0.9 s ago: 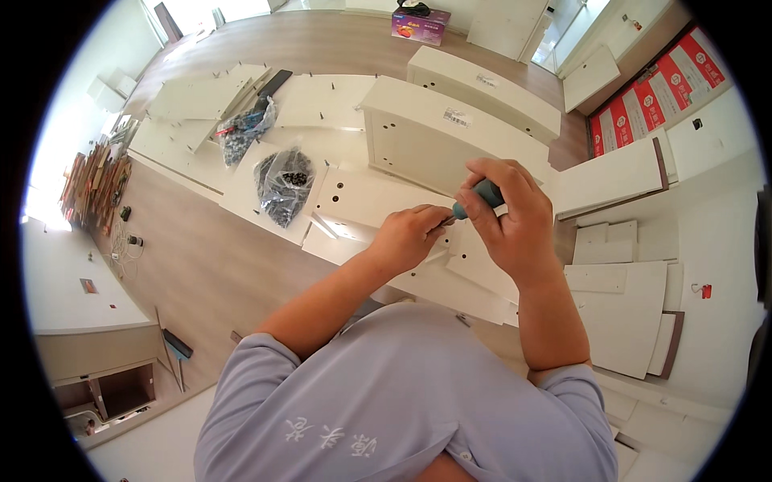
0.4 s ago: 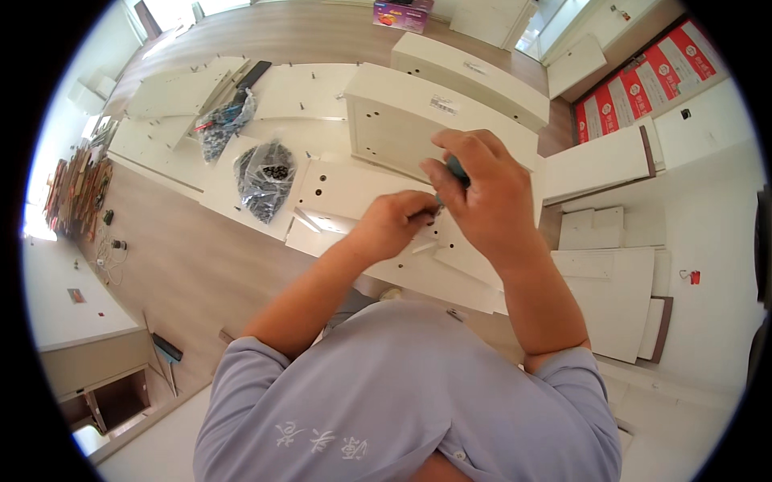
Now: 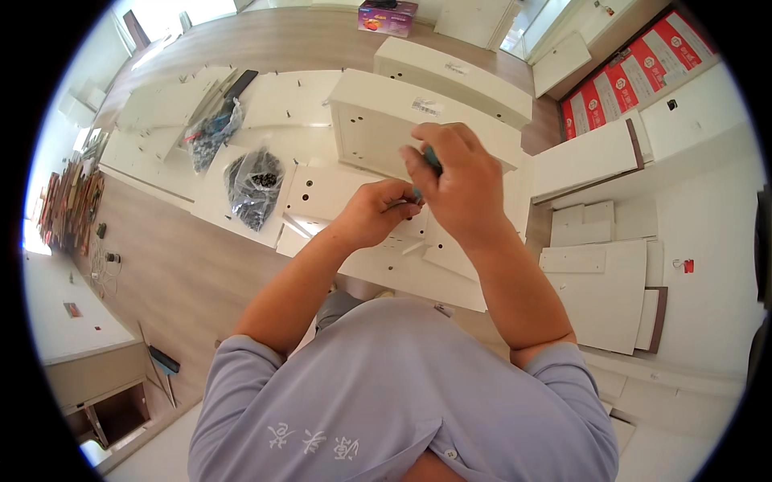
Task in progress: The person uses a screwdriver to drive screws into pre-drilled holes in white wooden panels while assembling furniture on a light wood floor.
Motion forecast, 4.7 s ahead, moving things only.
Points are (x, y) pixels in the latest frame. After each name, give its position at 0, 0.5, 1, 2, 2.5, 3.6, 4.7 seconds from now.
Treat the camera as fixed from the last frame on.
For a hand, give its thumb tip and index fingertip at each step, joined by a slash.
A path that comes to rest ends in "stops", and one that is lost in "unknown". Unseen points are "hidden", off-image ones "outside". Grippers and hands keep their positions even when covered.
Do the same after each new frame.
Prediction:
teal-handled screwdriver: (425, 176) (447, 186) (437, 188) (428, 206) (400, 228) (261, 189) (273, 141)
small dark metal fastener: hidden hidden hidden hidden hidden (308, 228) (321, 207)
left hand: (413, 207)/(419, 200) (421, 218)/(421, 212) (406, 215)/(420, 211) (360, 178)/(366, 170) (277, 193)/(277, 189) (265, 218)/(270, 206) (317, 215)/(333, 170)
right hand: (407, 155)/(418, 132) (436, 190)/(458, 148) (401, 177)/(380, 153) (444, 162)/(444, 165) (487, 233)/(473, 226) (328, 176)/(310, 176) (253, 162)/(256, 156)

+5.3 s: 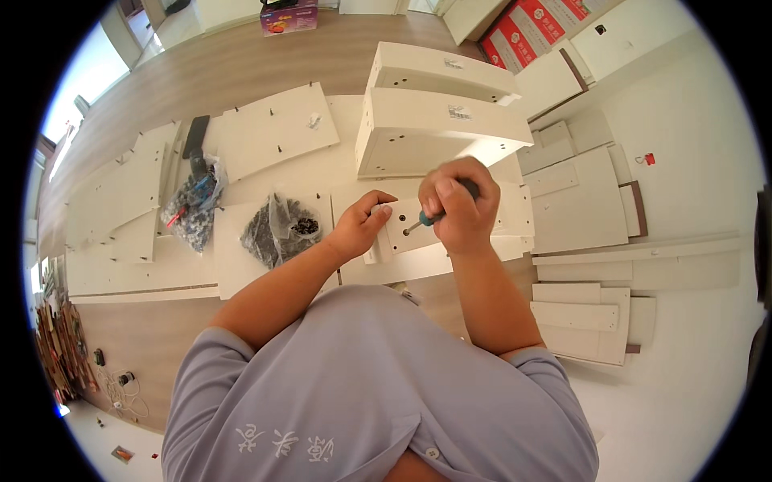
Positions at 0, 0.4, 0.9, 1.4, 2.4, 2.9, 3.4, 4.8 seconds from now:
teal-handled screwdriver: (435, 212) (422, 215) (445, 219) (457, 219) (459, 213) (433, 164) (467, 193) (222, 238)
white drilled panel assembly: (439, 221) (439, 221) (439, 221) (439, 221) (439, 221) (439, 221) (439, 221) (418, 224)
left hand: (387, 210)/(392, 204) (386, 205)/(389, 198) (386, 210)/(389, 205) (383, 208)/(382, 217) (382, 213)/(382, 221) (385, 216)/(384, 225) (383, 215)/(382, 223) (232, 264)/(230, 265)
right hand: (434, 185)/(431, 186) (410, 219)/(407, 199) (429, 246)/(416, 223) (439, 205)/(440, 200) (460, 252)/(449, 250) (452, 143)/(446, 138) (477, 232)/(451, 235) (445, 242)/(441, 189)

